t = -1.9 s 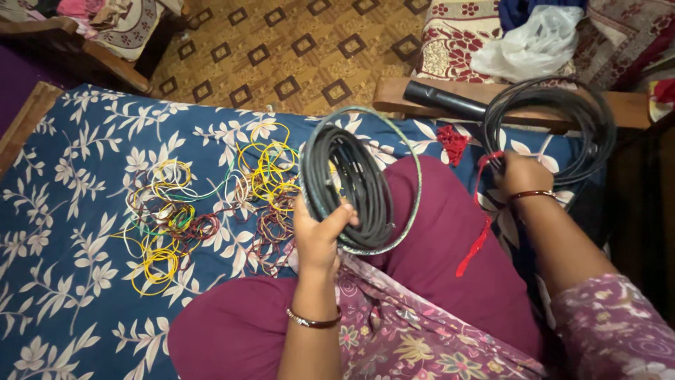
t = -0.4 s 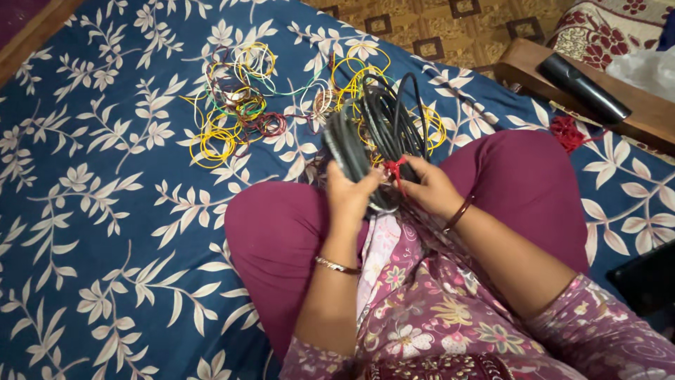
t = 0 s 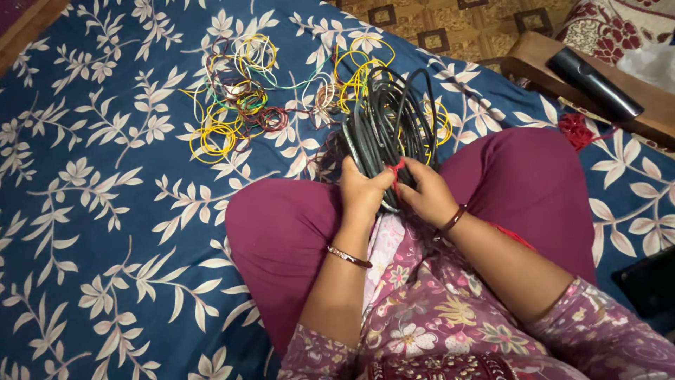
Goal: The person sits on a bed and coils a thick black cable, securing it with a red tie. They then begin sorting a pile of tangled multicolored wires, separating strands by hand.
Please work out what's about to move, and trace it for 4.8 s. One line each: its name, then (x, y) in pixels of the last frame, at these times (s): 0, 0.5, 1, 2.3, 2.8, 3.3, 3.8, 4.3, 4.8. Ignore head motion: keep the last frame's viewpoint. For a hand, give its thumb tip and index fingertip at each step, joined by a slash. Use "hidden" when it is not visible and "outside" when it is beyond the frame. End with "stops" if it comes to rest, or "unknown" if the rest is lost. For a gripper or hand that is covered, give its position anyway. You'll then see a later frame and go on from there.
dark grey cable coil with a pale green strand: (368, 153) (367, 150) (366, 149) (355, 133) (361, 132) (358, 130) (357, 134) (381, 128) (401, 135)
glossy black cable coil: (403, 125) (399, 122) (398, 120) (409, 116) (408, 122) (407, 116) (406, 115) (419, 105) (432, 107)
red cloth tie: (395, 170) (395, 165) (395, 165) (406, 158) (462, 154) (429, 123) (423, 133) (418, 142) (414, 150)
left hand: (390, 170)/(373, 157) (389, 167)/(374, 157) (388, 166)/(376, 154) (394, 158)/(365, 148) (393, 158)/(367, 145) (390, 156)/(369, 142) (386, 156)/(368, 145) (425, 159)/(398, 132) (404, 144)/(409, 126)
right hand: (397, 187)/(399, 156) (399, 177)/(403, 169) (406, 178)/(412, 167) (423, 162)/(430, 160) (466, 142)/(452, 157) (447, 121)/(431, 110) (393, 155)/(383, 152) (407, 146)/(404, 140) (439, 139)/(428, 130)

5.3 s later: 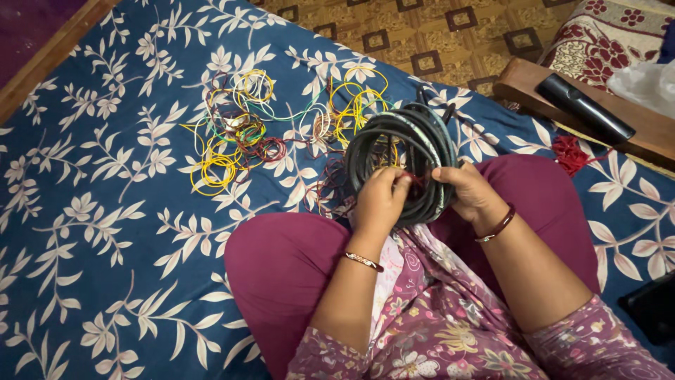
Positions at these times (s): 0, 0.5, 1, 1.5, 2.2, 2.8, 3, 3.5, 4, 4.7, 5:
dark grey cable coil with a pale green strand: (399, 167) (389, 176) (375, 187) (374, 190) (374, 188) (377, 183) (370, 187) stops
glossy black cable coil: (426, 142) (413, 138) (400, 139) (397, 140) (398, 140) (406, 137) (401, 140) (398, 139) (397, 138) (392, 138) (391, 138)
red cloth tie: (413, 179) hidden hidden hidden hidden (390, 197) (377, 201) (413, 185) (424, 182) stops
left hand: (408, 177)/(403, 172) (405, 184)/(405, 179) (385, 193)/(382, 186) (386, 189)/(379, 190) (393, 195)/(388, 193) (378, 196)/(377, 197) (369, 184)/(375, 193) (376, 174)/(374, 174) (384, 184)/(378, 177) (371, 187)/(377, 190) (381, 181)/(391, 196)
right hand: (435, 172)/(424, 164) (420, 183)/(408, 168) (405, 190)/(393, 182) (403, 191)/(391, 183) (403, 189)/(393, 184) (402, 191)/(399, 176) (393, 202)/(403, 154) (405, 181)/(402, 178) (418, 171)/(411, 174) (422, 172)/(414, 176) (425, 169)/(419, 171)

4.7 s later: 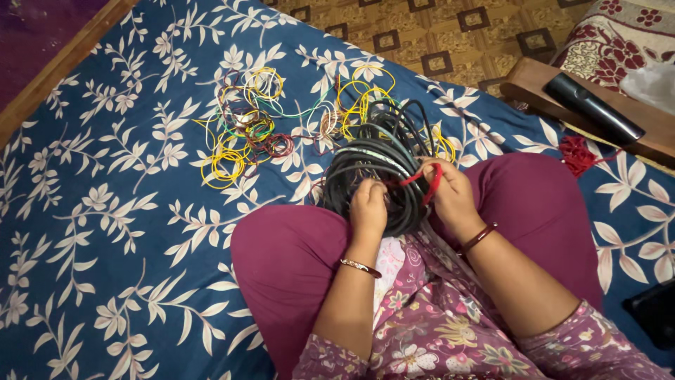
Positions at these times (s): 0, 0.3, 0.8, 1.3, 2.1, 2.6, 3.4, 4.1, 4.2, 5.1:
glossy black cable coil: (399, 135) (398, 135) (400, 135) (399, 144) (403, 148) (410, 136) (433, 148) (445, 152) (446, 151) (416, 138)
red cloth tie: (429, 179) (429, 178) (435, 177) (465, 172) (462, 160) (419, 169) (404, 212) (418, 216) (419, 214) (405, 187)
left hand: (377, 183)/(383, 186) (387, 177)/(398, 193) (399, 170)/(402, 174) (404, 183)/(397, 187) (404, 182)/(385, 198) (399, 189)/(401, 181) (388, 196)/(394, 187) (412, 195)/(411, 185) (411, 191)/(409, 179) (393, 171)/(391, 181)
right hand: (427, 168)/(420, 172) (431, 166)/(425, 168) (439, 164)/(432, 168) (485, 134)/(478, 139) (485, 114)/(476, 120) (422, 132)/(418, 131) (367, 184)/(358, 174) (372, 183)/(364, 163) (373, 182)/(365, 161) (404, 194)/(407, 168)

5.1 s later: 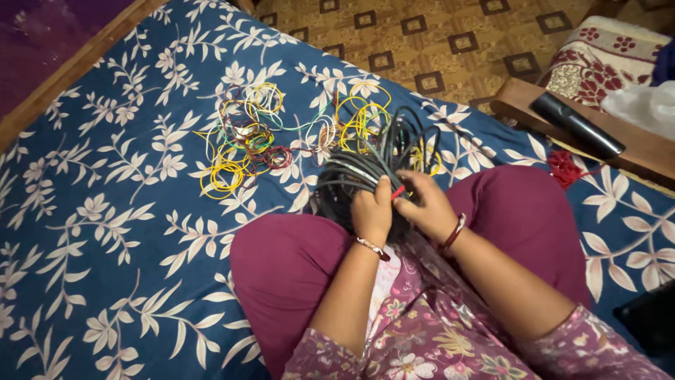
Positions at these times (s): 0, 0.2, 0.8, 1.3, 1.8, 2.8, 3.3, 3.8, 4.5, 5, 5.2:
dark grey cable coil with a pale green strand: (361, 190) (369, 188) (380, 184) (388, 182) (390, 180) (384, 186) (376, 189) (383, 184) (389, 181) stops
glossy black cable coil: (407, 146) (408, 144) (417, 142) (417, 139) (422, 135) (413, 141) (414, 142) (405, 142) (412, 141) (412, 137) (415, 135)
red cloth tie: (398, 193) (399, 192) (402, 191) (401, 180) (412, 190) hidden hidden (402, 188) (420, 203) (426, 195) (428, 195)
left hand: (385, 177)/(383, 187) (393, 170)/(391, 186) (391, 169)/(402, 181) (395, 183)/(400, 179) (409, 190)/(414, 189) (393, 182)/(386, 188) (396, 195)/(394, 194) (398, 197)/(394, 202) (398, 191)/(400, 194) (416, 196)/(416, 203) (419, 198)/(415, 194)
right hand: (396, 200)/(399, 174) (402, 205)/(407, 184) (411, 200)/(413, 185) (428, 196)/(414, 176) (421, 191)/(418, 179) (420, 206)/(408, 202) (410, 218)/(397, 214) (411, 187)/(408, 184) (419, 190)/(414, 185) (425, 189)/(421, 184) (428, 191)/(426, 184)

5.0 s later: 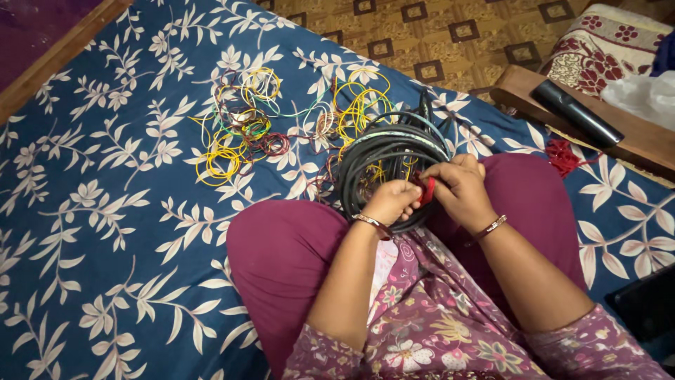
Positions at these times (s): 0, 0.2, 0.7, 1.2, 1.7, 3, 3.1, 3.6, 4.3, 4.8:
dark grey cable coil with a pale green strand: (393, 173) (394, 172) (386, 173) (390, 173) (394, 170) (402, 169) (403, 171) (411, 170) stops
glossy black cable coil: (417, 131) (420, 130) (411, 128) (415, 128) (420, 126) (432, 130) (432, 131) stops
red cloth tie: (428, 190) (431, 189) (417, 194) (419, 192) (422, 191) (423, 201) (427, 205) (440, 200) (440, 189) (435, 152)
left hand: (418, 191)/(418, 198) (421, 193)/(418, 189) (412, 181)/(407, 178) (414, 181)/(416, 180) (412, 176)/(410, 177) (413, 171)/(411, 173) (416, 170)/(414, 173) (427, 173)/(427, 171) (425, 173)/(424, 172) (431, 174)/(428, 173)
right hand: (428, 183)/(425, 178) (432, 185)/(429, 179) (425, 200)/(419, 193) (427, 197)/(422, 190) (429, 194)/(428, 184) (429, 199)/(426, 193) (431, 205)/(424, 198) (450, 194)/(444, 195) (439, 179)/(441, 165) (436, 184)/(437, 147)

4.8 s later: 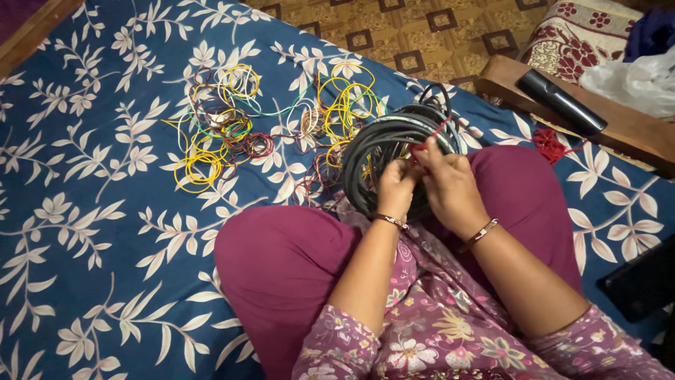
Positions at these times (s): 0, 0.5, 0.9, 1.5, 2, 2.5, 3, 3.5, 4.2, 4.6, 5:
dark grey cable coil with a pale green strand: (400, 166) (400, 168) (401, 167) (395, 166) (403, 160) (413, 153) (415, 152) (416, 154) (415, 155) (408, 159) (414, 151)
glossy black cable coil: (425, 126) (428, 126) (428, 124) (422, 125) (432, 125) (442, 124) (445, 124) (445, 129) (443, 131) (436, 132) (443, 126)
red cloth tie: (424, 146) (432, 147) (430, 161) (421, 174) (427, 161) (446, 156) (440, 161) (432, 165) (434, 165) (427, 167) (433, 163)
left hand: (419, 168)/(417, 167) (419, 165)/(416, 165) (413, 163)/(411, 164) (411, 163)/(410, 162) (419, 175)/(416, 181) (427, 164)/(435, 154) (427, 161)/(426, 160) (424, 171)/(416, 170) (429, 172)/(427, 166) (422, 163)/(416, 163) (431, 174)/(427, 176)
right hand: (428, 179)/(427, 142) (428, 172)/(428, 162) (429, 182)/(423, 170) (424, 188)/(420, 185) (428, 170)/(428, 169) (433, 173)/(435, 171) (440, 168)/(439, 164) (442, 170)/(443, 165) (440, 172)/(443, 167) (433, 174)/(435, 170) (434, 159)/(440, 156)

